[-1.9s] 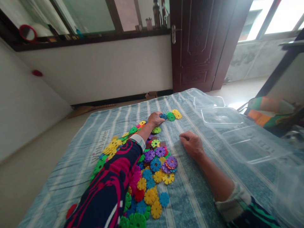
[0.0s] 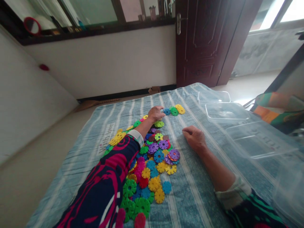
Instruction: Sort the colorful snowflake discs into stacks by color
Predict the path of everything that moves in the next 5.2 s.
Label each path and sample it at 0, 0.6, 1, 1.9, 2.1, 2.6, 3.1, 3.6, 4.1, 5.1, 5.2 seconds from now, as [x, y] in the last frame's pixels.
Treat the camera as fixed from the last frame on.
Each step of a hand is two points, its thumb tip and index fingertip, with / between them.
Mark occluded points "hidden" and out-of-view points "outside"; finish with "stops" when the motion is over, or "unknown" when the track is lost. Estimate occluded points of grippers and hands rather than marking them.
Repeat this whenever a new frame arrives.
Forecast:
blue snowflake disc: [159, 156] [160, 155] [157, 155] [165, 111] [166, 111] [166, 111] stops
left hand: [164, 115]/[164, 109] [159, 159]/[161, 155] [157, 157]/[157, 156] [165, 109]/[163, 111] [165, 110]/[165, 111] [166, 114]/[163, 112] [166, 115]/[164, 111] [165, 114]/[164, 111] [143, 143]/[144, 145] [126, 162]/[126, 162] [125, 160]/[124, 163]

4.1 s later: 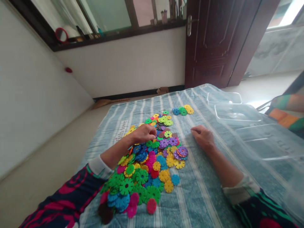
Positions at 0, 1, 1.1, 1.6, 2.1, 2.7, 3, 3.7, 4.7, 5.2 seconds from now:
blue snowflake disc: hidden [142, 150] [141, 150] [144, 151] [159, 153] [173, 112] stops
left hand: [154, 138]/[154, 140] [138, 154]/[138, 154] [138, 152]/[137, 155] [144, 148]/[146, 153] [154, 151]/[156, 157] [117, 154]/[115, 150] [119, 155]/[118, 151] [122, 155]/[121, 150] [121, 157]/[120, 152] [124, 158]/[124, 151]
right hand: [193, 131]/[190, 131] [194, 134]/[192, 134] [194, 135]/[192, 135] [183, 138]/[181, 139] [164, 153]/[163, 151] [177, 113]/[175, 111] [176, 113]/[174, 112] [177, 112]/[177, 112] [177, 116]/[178, 113] [177, 134]/[177, 135]

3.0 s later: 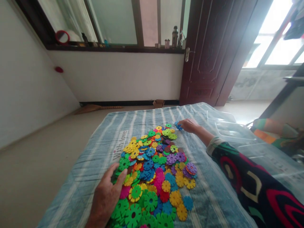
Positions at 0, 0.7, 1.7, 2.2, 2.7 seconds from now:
left hand: [123, 170]/[120, 166] [127, 171]/[123, 165] [125, 173]/[122, 167] [130, 174]/[127, 166] [122, 182]/[120, 174]
right hand: [181, 126]/[178, 125] [181, 126]/[181, 125] [181, 130]/[182, 127] [184, 148]/[184, 149] [188, 156]/[187, 157]

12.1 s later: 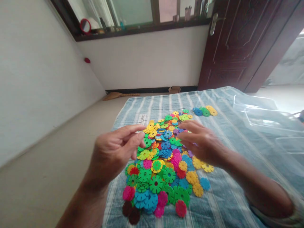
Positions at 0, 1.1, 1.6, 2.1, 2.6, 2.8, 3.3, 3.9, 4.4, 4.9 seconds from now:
blue snowflake disc: [179, 132] [200, 104] [198, 106] [196, 108] [196, 111] [196, 111] [196, 111] [196, 111] hidden hidden
blue snowflake disc: hidden hidden hidden hidden hidden hidden hidden [158, 146] [197, 108] hidden
left hand: [140, 138]/[143, 131] [147, 129]/[146, 126] [147, 130]/[146, 127] [147, 131]/[145, 127] [148, 131]/[146, 128] [148, 132]/[147, 128] [149, 132]/[150, 129] [148, 130]/[149, 127] stops
right hand: [183, 141]/[177, 143] [201, 109]/[199, 111] unknown

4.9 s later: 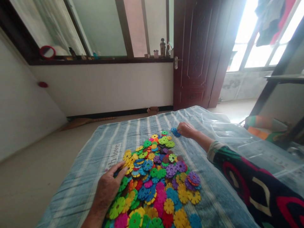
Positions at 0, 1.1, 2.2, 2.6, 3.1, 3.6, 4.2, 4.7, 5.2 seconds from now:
green snowflake disc: hidden [162, 139] [182, 130] stops

